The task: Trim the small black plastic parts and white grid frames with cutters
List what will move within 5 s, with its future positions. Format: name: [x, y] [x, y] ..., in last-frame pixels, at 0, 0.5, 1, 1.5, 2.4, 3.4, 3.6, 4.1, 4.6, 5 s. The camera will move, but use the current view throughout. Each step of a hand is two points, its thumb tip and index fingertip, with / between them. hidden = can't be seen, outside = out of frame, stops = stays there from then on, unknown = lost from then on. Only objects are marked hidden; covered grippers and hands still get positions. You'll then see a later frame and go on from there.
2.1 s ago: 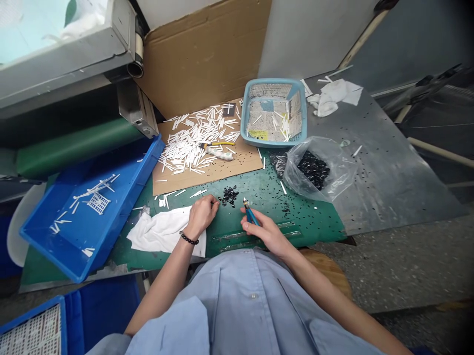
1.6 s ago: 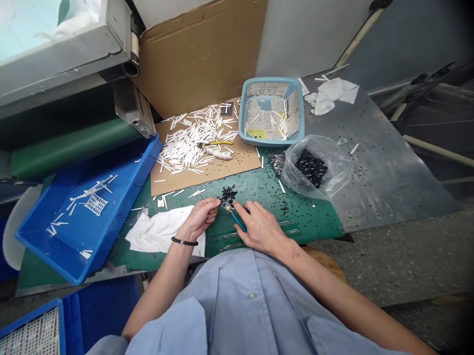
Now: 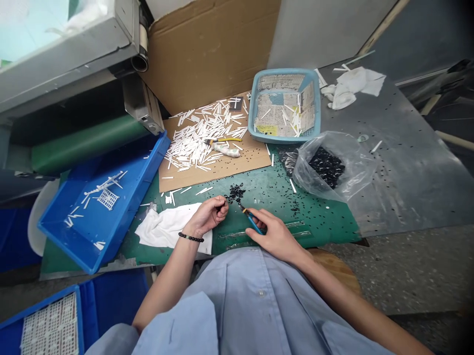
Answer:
left hand: [225, 203]/[222, 206] [226, 195]/[225, 198] [224, 197]/[223, 199] [229, 206]/[226, 209] [231, 210]/[230, 213] [232, 217]/[231, 219] [232, 217]/[231, 220] [223, 205]/[224, 209] [233, 201]/[229, 205] [229, 202]/[227, 204]
right hand: [249, 226]/[245, 211] [263, 210]/[250, 208] [252, 218]/[246, 211] [251, 224]/[245, 206] [252, 226]/[245, 209] [256, 232]/[244, 216] [256, 231]/[244, 217] [255, 228]/[248, 212] stops

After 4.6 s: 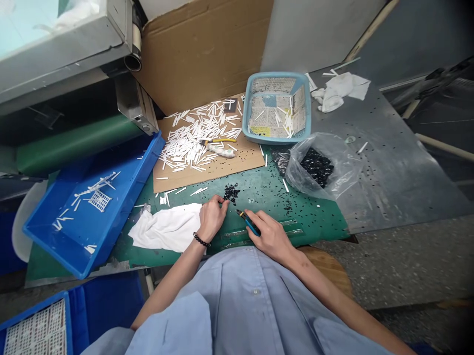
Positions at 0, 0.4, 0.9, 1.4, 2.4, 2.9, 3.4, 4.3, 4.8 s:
blue-handled cutters: [250, 222] [247, 221] [245, 219] [243, 220] [247, 222] [249, 220] [247, 220] [240, 219] [242, 222]
left hand: [229, 201]/[225, 205] [225, 202]/[223, 204] [224, 202]/[225, 203] [228, 206]/[230, 204] [219, 200]/[220, 207] [223, 199]/[224, 199] [223, 203]/[223, 201] [228, 208]/[228, 206] [229, 211]/[230, 209]

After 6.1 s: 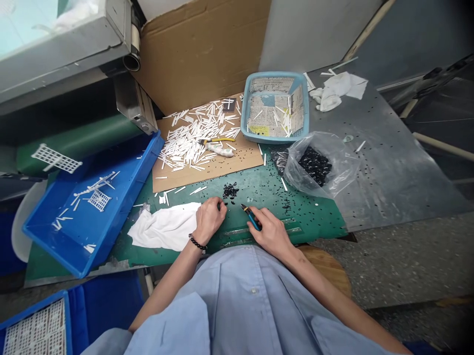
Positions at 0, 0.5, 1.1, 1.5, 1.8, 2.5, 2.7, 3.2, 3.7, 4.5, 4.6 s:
blue-handled cutters: [252, 217] [255, 217] [248, 217] [246, 220] [245, 222] [246, 225] [248, 226] [261, 218] [259, 218] [255, 219] [255, 220]
handful of small black plastic parts: hidden hidden hidden hidden hidden hidden hidden [221, 221] [222, 211] hidden hidden
left hand: [222, 204]/[223, 205] [226, 204]/[224, 204] [226, 204]/[228, 208] [232, 209]/[230, 215] [233, 211]/[230, 218] [233, 215]/[231, 220] [234, 214]/[232, 219] [230, 215]/[231, 217] [228, 205]/[231, 207] [236, 202]/[235, 205] [238, 203]/[234, 210]
right hand: [251, 221]/[249, 207] [253, 210]/[245, 209] [246, 222]/[244, 205] [249, 224]/[243, 208] [250, 227]/[242, 211] [250, 229]/[243, 216] [252, 229]/[244, 215] [257, 216]/[250, 210] [261, 207]/[251, 211] [254, 224]/[253, 208] [255, 225]/[253, 207]

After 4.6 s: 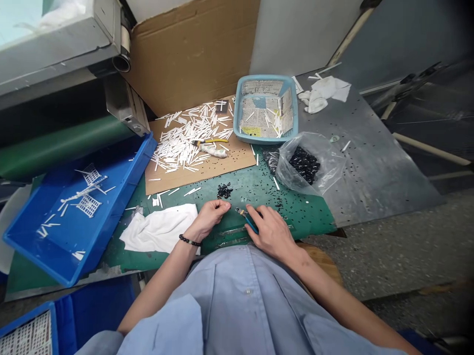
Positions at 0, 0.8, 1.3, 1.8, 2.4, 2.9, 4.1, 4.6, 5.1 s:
blue-handled cutters: [249, 219] [243, 222] [248, 213] [248, 217] [244, 218] [241, 219] [243, 222] [270, 224] [299, 235]
handful of small black plastic parts: hidden hidden [211, 209] hidden hidden hidden hidden [237, 201] hidden
left hand: [232, 203]/[228, 210] [235, 210]/[229, 217] [215, 202]/[217, 205] [219, 199]/[219, 199] [222, 203]/[220, 203] [228, 206]/[220, 213] [227, 208]/[221, 214] [241, 196]/[243, 196] [330, 138]/[330, 136]
right hand: [249, 224]/[247, 206] [249, 227]/[241, 213] [241, 220]/[240, 212] [240, 223]/[239, 213] [243, 222]/[243, 207] [242, 222]/[241, 207] [242, 224]/[240, 210] [262, 227]/[262, 215] [289, 235]/[289, 222]

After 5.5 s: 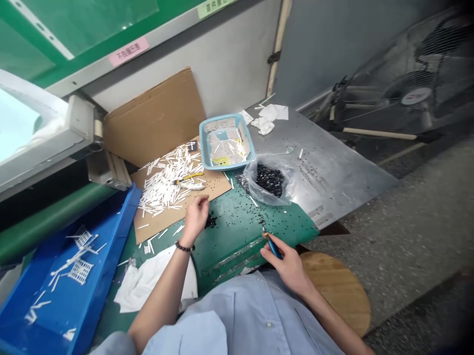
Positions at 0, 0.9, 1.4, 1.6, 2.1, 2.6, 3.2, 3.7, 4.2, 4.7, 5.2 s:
blue-handled cutters: [272, 245] [217, 212] [215, 243] [216, 245] [216, 247] [219, 248] [221, 246] [218, 249] [218, 254] [222, 251] [222, 249]
left hand: [212, 201]/[212, 197] [198, 236]/[202, 234] [198, 236]/[202, 234] [199, 240]/[203, 237] [201, 241]/[204, 239] [198, 242]/[201, 240] [198, 240]/[199, 239] [202, 242]/[202, 248] [204, 251]/[204, 255] [194, 245]/[194, 241] [196, 222]/[197, 225]
right hand: [262, 248]/[261, 236] [213, 222]/[212, 216] [218, 247]/[211, 233] [219, 248]/[211, 235] [221, 252]/[212, 236] [222, 251]/[214, 238] [223, 249]/[217, 236] [221, 252]/[215, 237] [224, 256]/[214, 245] [222, 252]/[215, 241] [223, 252]/[217, 241]

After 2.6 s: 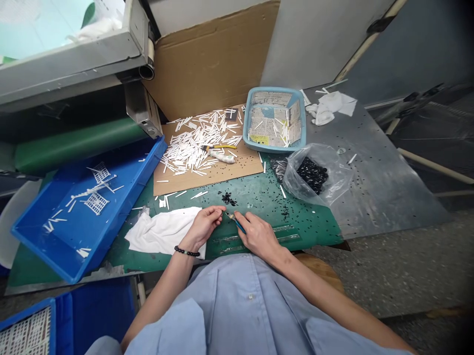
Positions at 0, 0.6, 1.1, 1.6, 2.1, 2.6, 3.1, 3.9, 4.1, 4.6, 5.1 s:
blue-handled cutters: [238, 223] [241, 222] [240, 224] [238, 228] [242, 227] [242, 226] [241, 222] [240, 224] [241, 225] [249, 220] [250, 221]
left hand: [224, 211]/[224, 210] [219, 210]/[219, 209] [227, 213]/[224, 218] [229, 222]/[224, 225] [219, 213]/[219, 210] [221, 193]/[221, 195] [230, 210]/[223, 216] [233, 215]/[228, 219] [232, 215]/[227, 219] [227, 194]/[225, 197] [233, 195]/[232, 196]

